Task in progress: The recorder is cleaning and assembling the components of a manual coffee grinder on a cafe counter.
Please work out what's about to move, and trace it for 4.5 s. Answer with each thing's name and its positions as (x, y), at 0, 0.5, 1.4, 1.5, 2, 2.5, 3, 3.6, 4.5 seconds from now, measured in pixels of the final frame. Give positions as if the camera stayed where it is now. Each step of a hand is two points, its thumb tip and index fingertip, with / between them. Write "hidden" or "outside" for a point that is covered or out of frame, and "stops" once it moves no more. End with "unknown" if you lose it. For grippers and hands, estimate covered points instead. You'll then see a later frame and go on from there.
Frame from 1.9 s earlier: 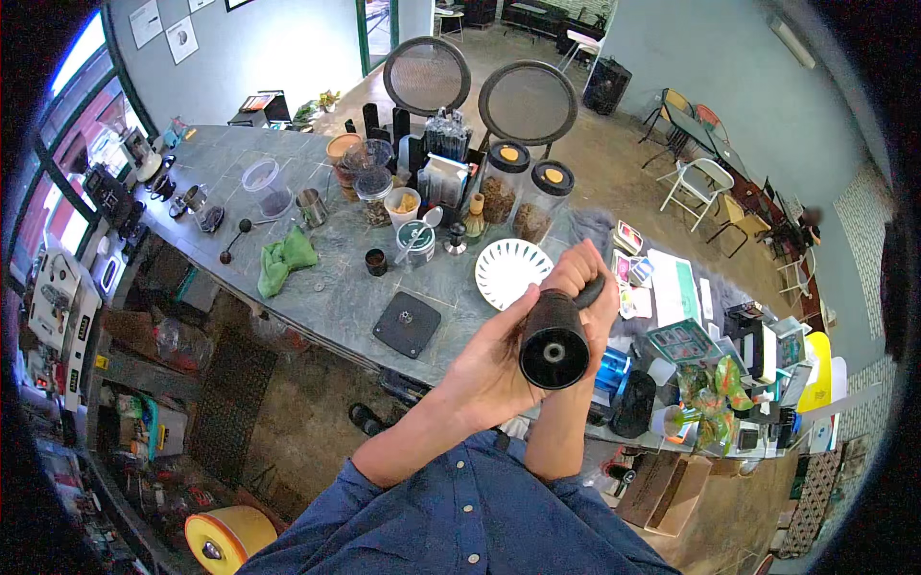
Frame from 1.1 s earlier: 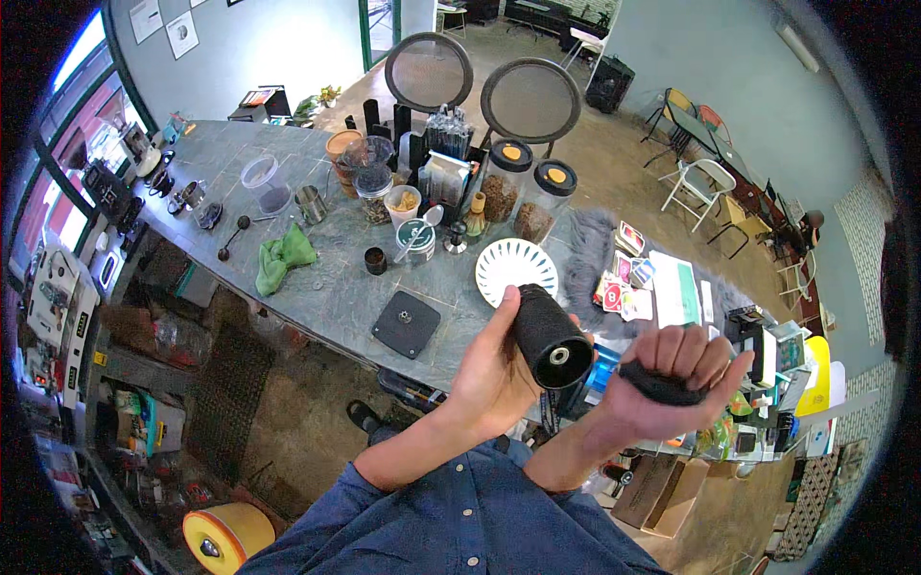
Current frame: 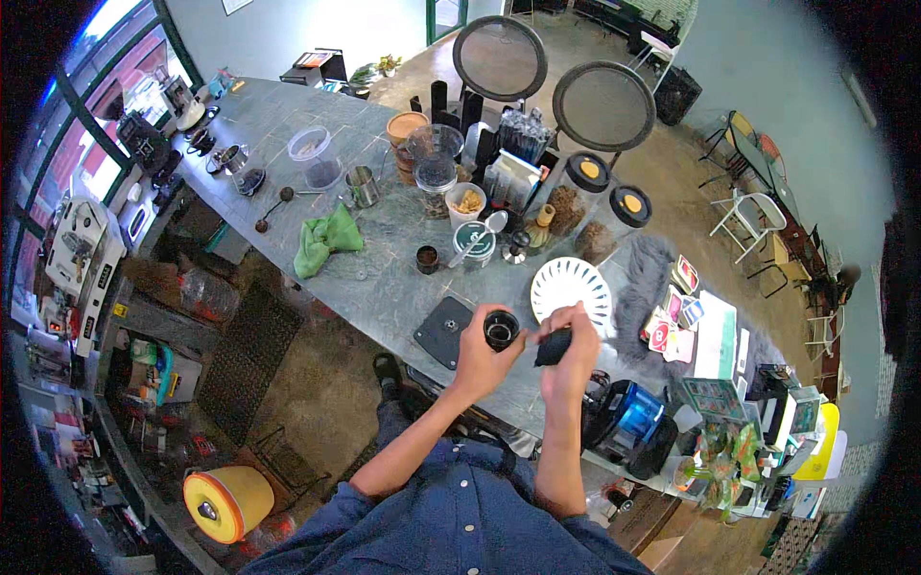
black cylindrical grinder body: (501, 331) (420, 306) (397, 282) stops
black rubber air blower: (554, 346) (517, 348) (519, 358) (521, 354) (520, 339) (475, 291) stops
thin metal grinder shaft: (307, 193) (307, 193) (307, 193) (307, 193) (306, 199) (305, 206) (304, 213) (306, 207) (311, 195)
green cleaning cloth: (325, 239) (325, 239) (325, 239) (325, 239) (325, 239) (325, 239) (328, 234) (296, 207) (296, 207)
left hand: (523, 333)/(505, 314) (432, 310)/(426, 292) (395, 279)/(395, 259) (365, 252)/(361, 232) (314, 205)/(314, 198) (310, 215)/(311, 207) (306, 225)/(302, 225) (283, 225)/(290, 233) (308, 210)/(320, 206)
right hand: (584, 307)/(562, 328) (507, 336)/(517, 343) (510, 354)/(532, 351) (514, 348)/(536, 346) (513, 337)/(539, 328) (469, 286)/(487, 276) (322, 258)/(334, 249) (337, 258)/(339, 251) (351, 225)/(354, 221)

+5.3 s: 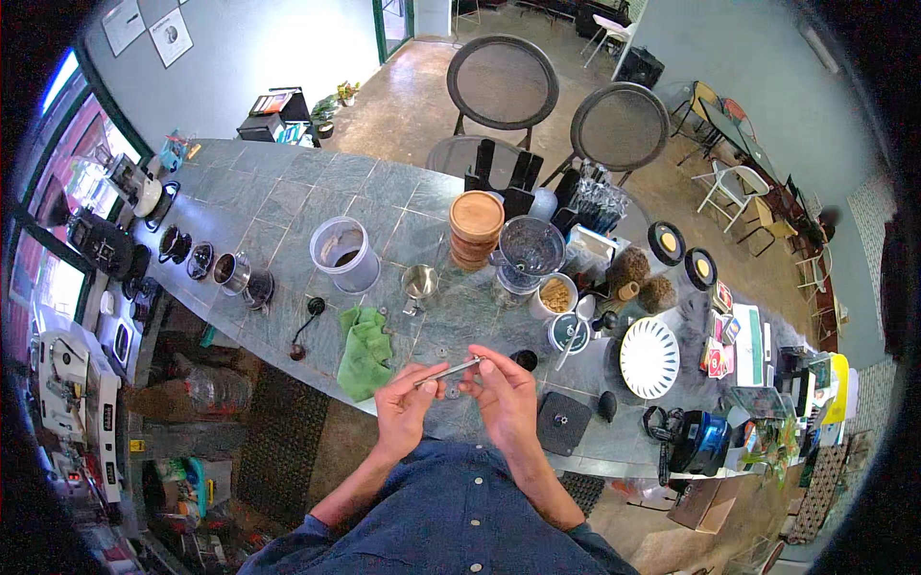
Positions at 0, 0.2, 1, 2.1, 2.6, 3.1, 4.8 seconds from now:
thin metal grinder shaft: (446, 372) (448, 376) (451, 390) (432, 379) (456, 392) (456, 397) (504, 373)
small silver bearing ring: (476, 361) (476, 363) (464, 388) (512, 365) (482, 383) hidden (500, 393)
left hand: (437, 384)/(444, 365) (429, 388)/(437, 378) (412, 395)/(422, 430) (410, 362)/(424, 362) (463, 395)/(469, 390) (463, 399)/(455, 389) (494, 404)/(494, 388)
right hand: (486, 363)/(476, 347) (482, 369)/(468, 352) (469, 391)/(451, 373) (509, 372)/(506, 355) (481, 390)/(476, 374) (468, 402)/(463, 382) (509, 399)/(503, 392)

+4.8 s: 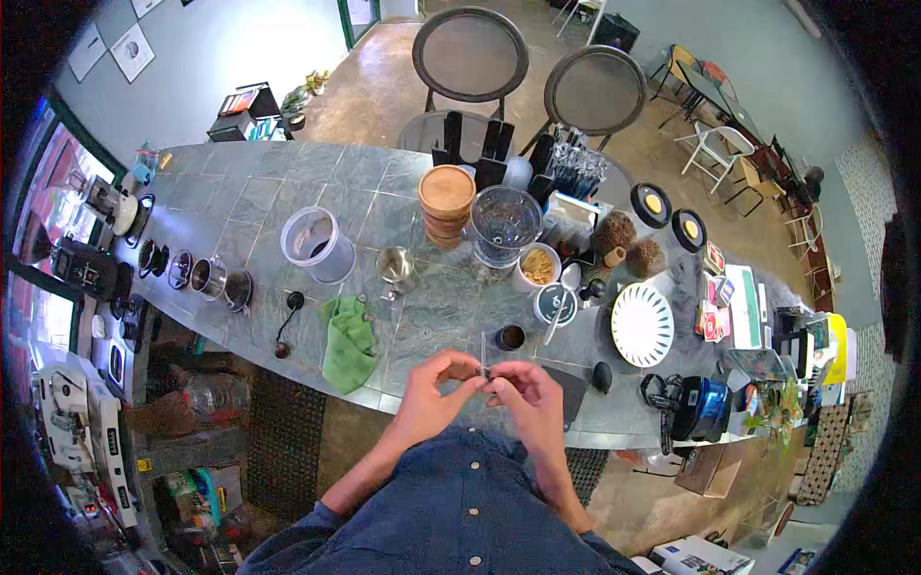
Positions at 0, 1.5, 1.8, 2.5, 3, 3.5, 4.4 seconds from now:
black cylindrical grinder body: hidden (486, 373) (489, 376) (480, 373) (478, 370) (468, 362) (470, 407)
thin metal grinder shaft: (484, 355) (516, 397) (510, 394) (500, 393) (497, 393) hidden hidden
small silver bearing ring: (486, 374) (537, 414) (522, 407) (508, 403) hidden hidden hidden
left hand: (481, 386)/(479, 370) (464, 356)/(489, 358) (468, 358)/(494, 359) (464, 361)/(476, 357) (466, 364)/(476, 350) (474, 377)/(445, 324) (474, 425)/(473, 380)
right hand: (496, 380)/(489, 373) (543, 420)/(537, 405) (526, 413)/(523, 398) (514, 411)/(509, 396) (507, 400)/(519, 380) (506, 393)/(511, 367) (473, 427)/(477, 386)

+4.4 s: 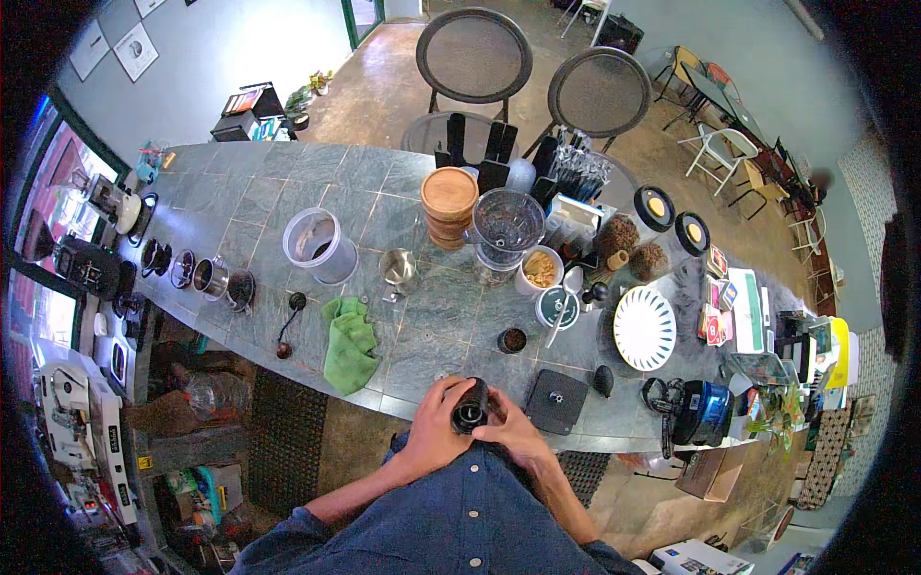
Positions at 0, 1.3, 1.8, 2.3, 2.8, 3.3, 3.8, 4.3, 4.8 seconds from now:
black cylindrical grinder body: (471, 410) (420, 382) (378, 379) (355, 384) (373, 376) (388, 368) (412, 366) (421, 369) (432, 365)
small metal spring: hidden hidden hidden hidden hidden (411, 349) (417, 360) (423, 370) hidden
left hand: (475, 427)/(474, 383) (398, 385)/(417, 376) (358, 385)/(371, 369) (336, 393)/(348, 374) (355, 385)/(364, 365) (377, 377)/(374, 361) (413, 380)/(396, 357) (407, 376)/(416, 360) (427, 380)/(411, 350)
right hand: (473, 430)/(478, 388) (466, 382)/(463, 373) (443, 316)/(450, 318) (376, 316)/(374, 294) (399, 342)/(396, 332) (411, 358)/(416, 347) (424, 385)/(423, 374) (459, 372)/(462, 361) (450, 392)/(444, 372)

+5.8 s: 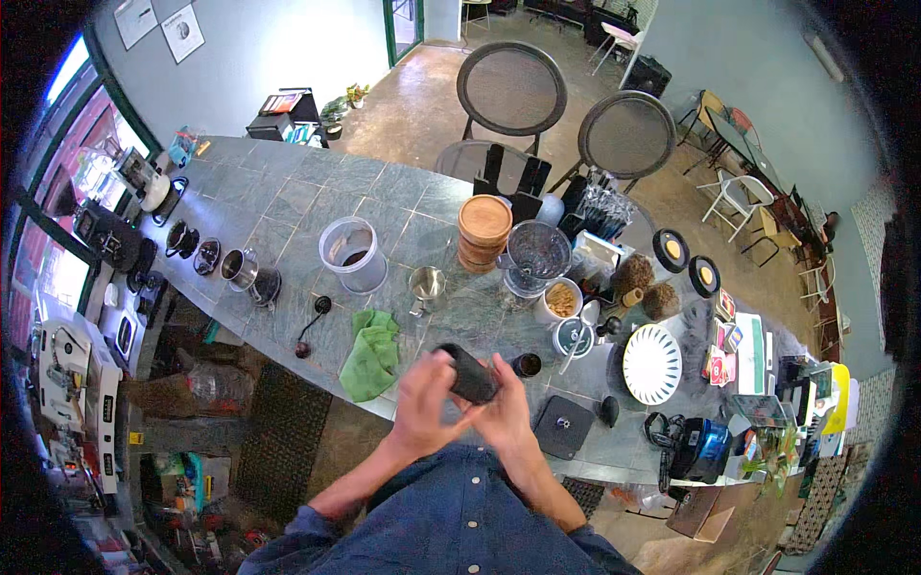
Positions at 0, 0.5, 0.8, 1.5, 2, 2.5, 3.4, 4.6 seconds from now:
black cylindrical grinder body: (468, 374) (443, 353) (427, 363) (458, 386) (461, 386) (468, 389) (472, 386) (425, 368)
small metal spring: hidden hidden (496, 382) (487, 387) hidden hidden (473, 388) hidden
left hand: (475, 406)/(454, 369) (456, 383)/(412, 329) (436, 382)/(401, 342) (453, 390)/(449, 375) (461, 391)/(456, 375) (467, 394)/(464, 377) (461, 387)/(468, 379) (408, 370)/(417, 365)
right hand: (500, 362)/(484, 366) (483, 381)/(472, 367) (499, 388)/(489, 366) (490, 394)/(495, 386) (480, 399)/(481, 389) (483, 405)/(486, 387) (503, 389)/(501, 377) (472, 353)/(474, 339)

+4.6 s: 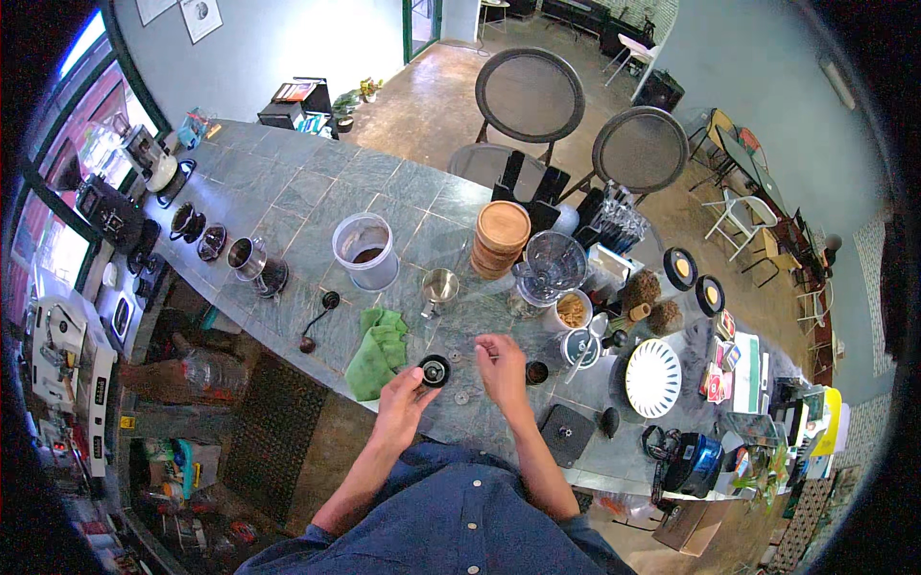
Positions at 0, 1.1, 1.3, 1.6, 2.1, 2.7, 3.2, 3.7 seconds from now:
black cylindrical grinder body: (433, 371) (464, 384) (467, 388) (479, 390) (458, 380) (477, 398) stops
silver conical burr: (564, 431) (564, 431) (564, 431) (564, 432) (560, 435) (509, 416) (497, 415) (488, 406)
left hand: (416, 372)/(424, 368) (447, 381)/(458, 375) (451, 386)/(460, 378) (462, 387)/(467, 379) (443, 379)/(448, 372) (467, 395)/(469, 386) stops
right hand: (479, 359)/(482, 344) (520, 397)/(525, 386) (579, 412)/(583, 406) (560, 441)/(574, 428) (559, 437)/(574, 433) (515, 424)/(509, 403) (490, 417)/(498, 400) (485, 417)/(493, 398)

